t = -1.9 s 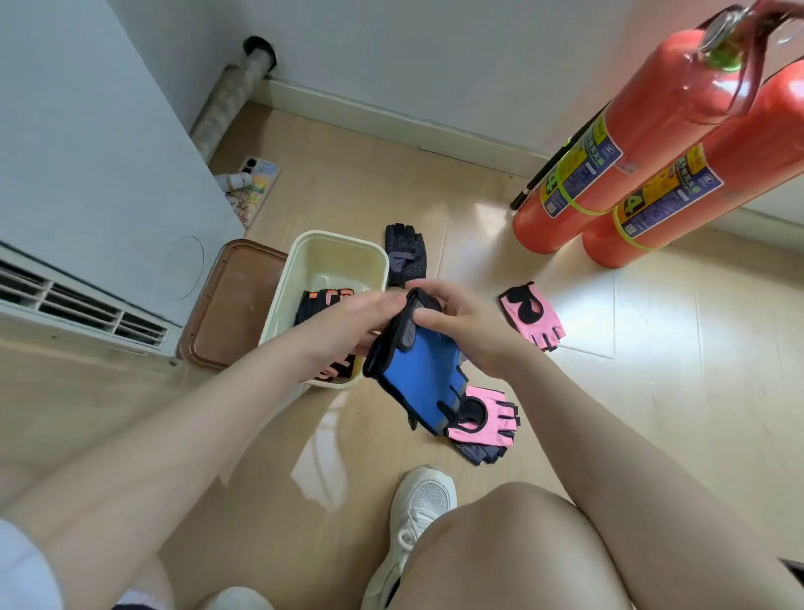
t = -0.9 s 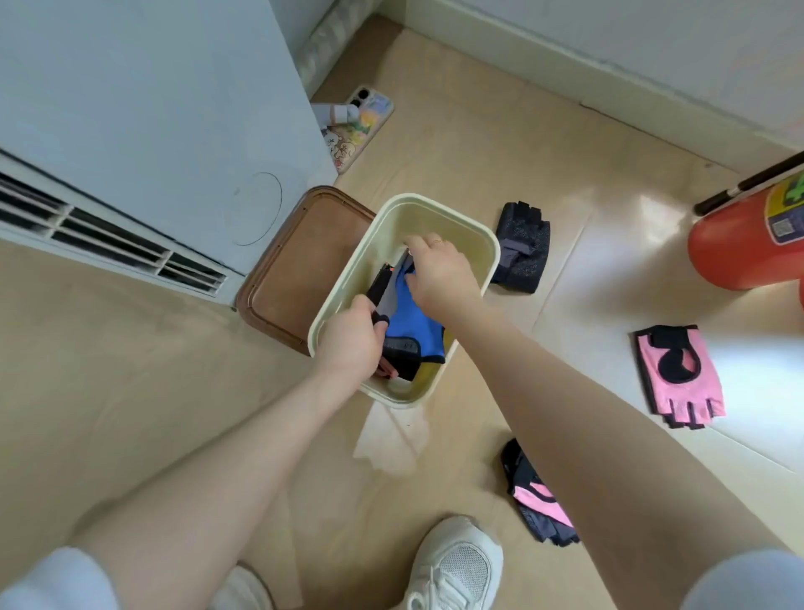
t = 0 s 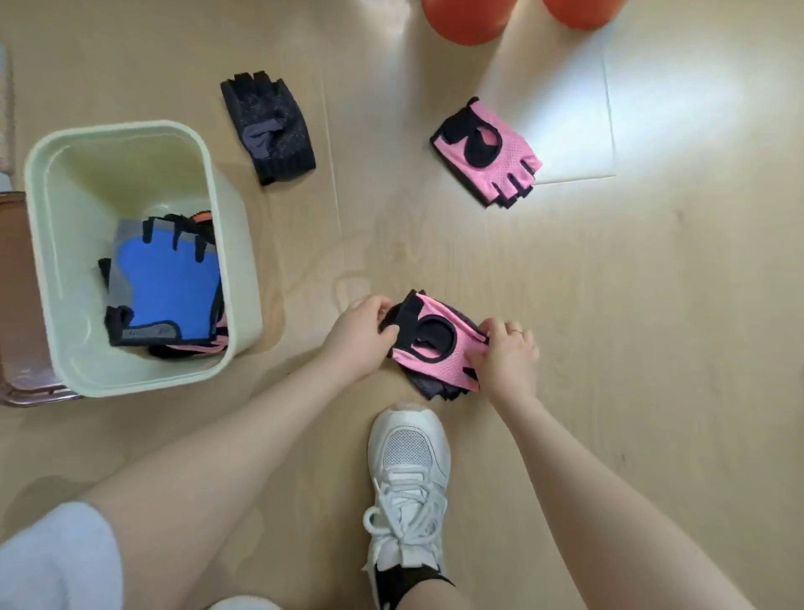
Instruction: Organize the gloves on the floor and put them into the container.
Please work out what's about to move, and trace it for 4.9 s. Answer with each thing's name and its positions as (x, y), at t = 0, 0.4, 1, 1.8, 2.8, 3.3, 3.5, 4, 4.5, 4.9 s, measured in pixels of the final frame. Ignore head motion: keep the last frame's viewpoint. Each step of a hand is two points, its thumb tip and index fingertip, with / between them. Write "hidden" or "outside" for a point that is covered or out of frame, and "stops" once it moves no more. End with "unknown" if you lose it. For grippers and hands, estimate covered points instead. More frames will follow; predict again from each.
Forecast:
pink fingerless glove: (440, 341) (443, 359) (345, 371) (358, 339) (382, 229) (318, 325) (280, 339) (49, 285) (119, 294) (160, 281)
pink fingerless glove: (486, 153) (486, 153) (486, 153) (486, 153) (461, 184) (382, 277) (358, 278) (211, 256) (108, 240) (109, 252)
black fingerless glove: (433, 377) (433, 377) (417, 350) (436, 330) (446, 334) stops
left hand: (393, 325)/(390, 303) (415, 331)/(417, 327) (330, 332)/(352, 307) (321, 317)/(345, 320) (341, 219)/(366, 182) (286, 250)/(297, 245) (230, 248)/(244, 249) outside (104, 314)/(68, 252) (173, 308)/(187, 283)
right hand: (476, 347)/(484, 331) (466, 380)/(471, 378) (434, 327)/(443, 314) (464, 315)/(445, 304) (479, 171)/(462, 134) (361, 264)/(331, 259) (324, 269)/(292, 273) (178, 258)/(167, 237) (148, 201)/(128, 175) (368, 263)/(349, 257)

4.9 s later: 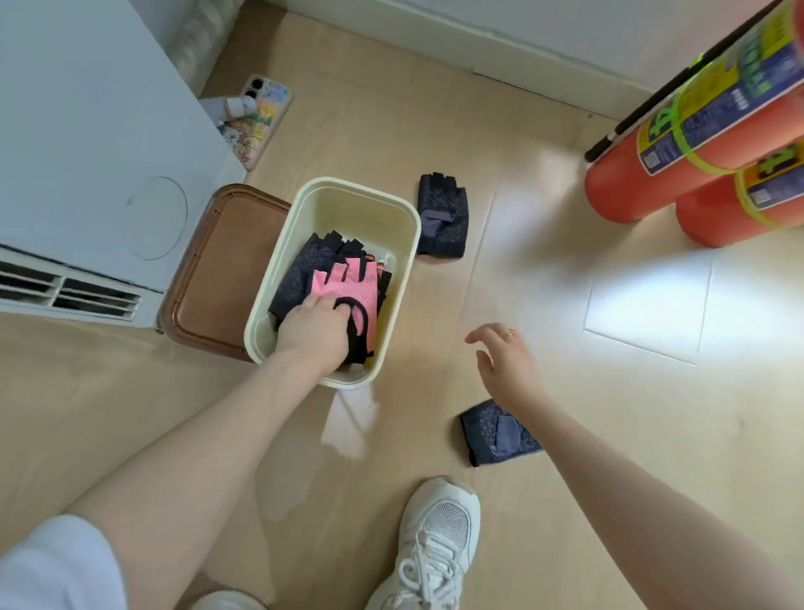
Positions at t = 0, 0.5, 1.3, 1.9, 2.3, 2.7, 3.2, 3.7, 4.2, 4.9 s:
pink fingerless glove: (347, 302) (340, 323) stops
black fingerless glove: (500, 433) (500, 423) (422, 282) (411, 284) (464, 375) (467, 411) (424, 467) (421, 478) (423, 403) (326, 339)
black fingerless glove: (442, 216) (442, 216) (443, 213) (462, 255) (540, 312) (571, 402) (483, 391) (475, 387) (460, 333) (362, 301)
left hand: (337, 322)/(347, 305) (434, 334)/(443, 318) (416, 265)/(431, 248) (391, 274)/(407, 249) (453, 359)/(492, 367) (387, 359)/(404, 444) (420, 326)/(443, 347) (437, 475)/(479, 361) (415, 293)/(397, 238) (307, 281)/(305, 287)
right hand: (487, 351)/(471, 339) (483, 420)/(481, 405) (452, 244)/(446, 238) (479, 252)/(484, 231) (582, 315)/(592, 274) (642, 437)/(620, 404) (492, 391)/(533, 335) (509, 372)/(526, 372) (401, 425)/(442, 325) (374, 313)/(372, 299)

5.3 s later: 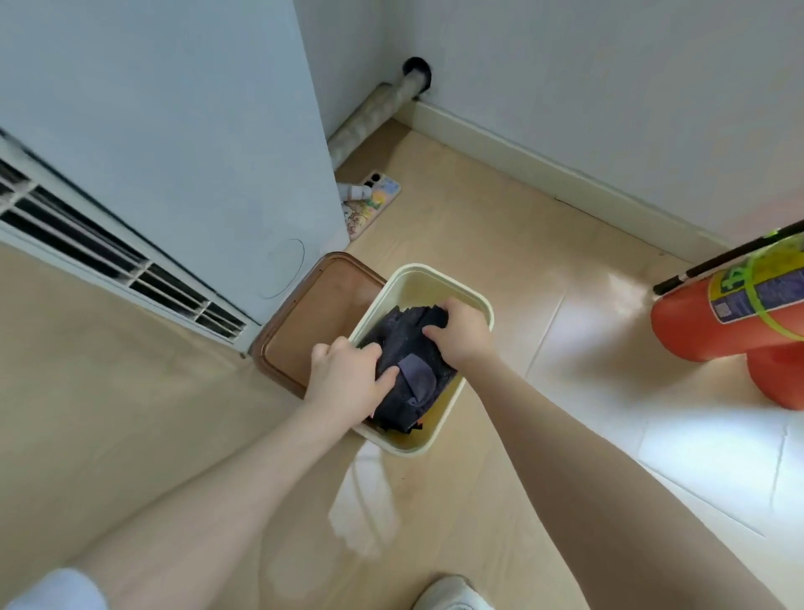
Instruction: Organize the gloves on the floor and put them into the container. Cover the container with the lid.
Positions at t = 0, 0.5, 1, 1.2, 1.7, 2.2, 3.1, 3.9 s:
black fingerless glove: (410, 367) (371, 374) (371, 374) (371, 374) hidden hidden hidden hidden
brown container lid: (320, 317) (320, 317) (331, 328) (329, 324) (412, 314) (429, 355) (404, 370) (409, 359)
left hand: (394, 357)/(372, 367) (292, 365)/(297, 350) (292, 375)/(291, 376) (293, 364)/(286, 354) (377, 344)/(390, 342) (377, 378)/(382, 356) (401, 269)/(415, 255) (338, 393)/(324, 374)
right hand: (425, 325)/(436, 310) (378, 327)/(368, 323) (367, 359)/(339, 343) (365, 355)/(340, 345) (489, 301)/(454, 316) (470, 364)/(481, 370) (486, 303)/(478, 292) (416, 432)/(439, 426)

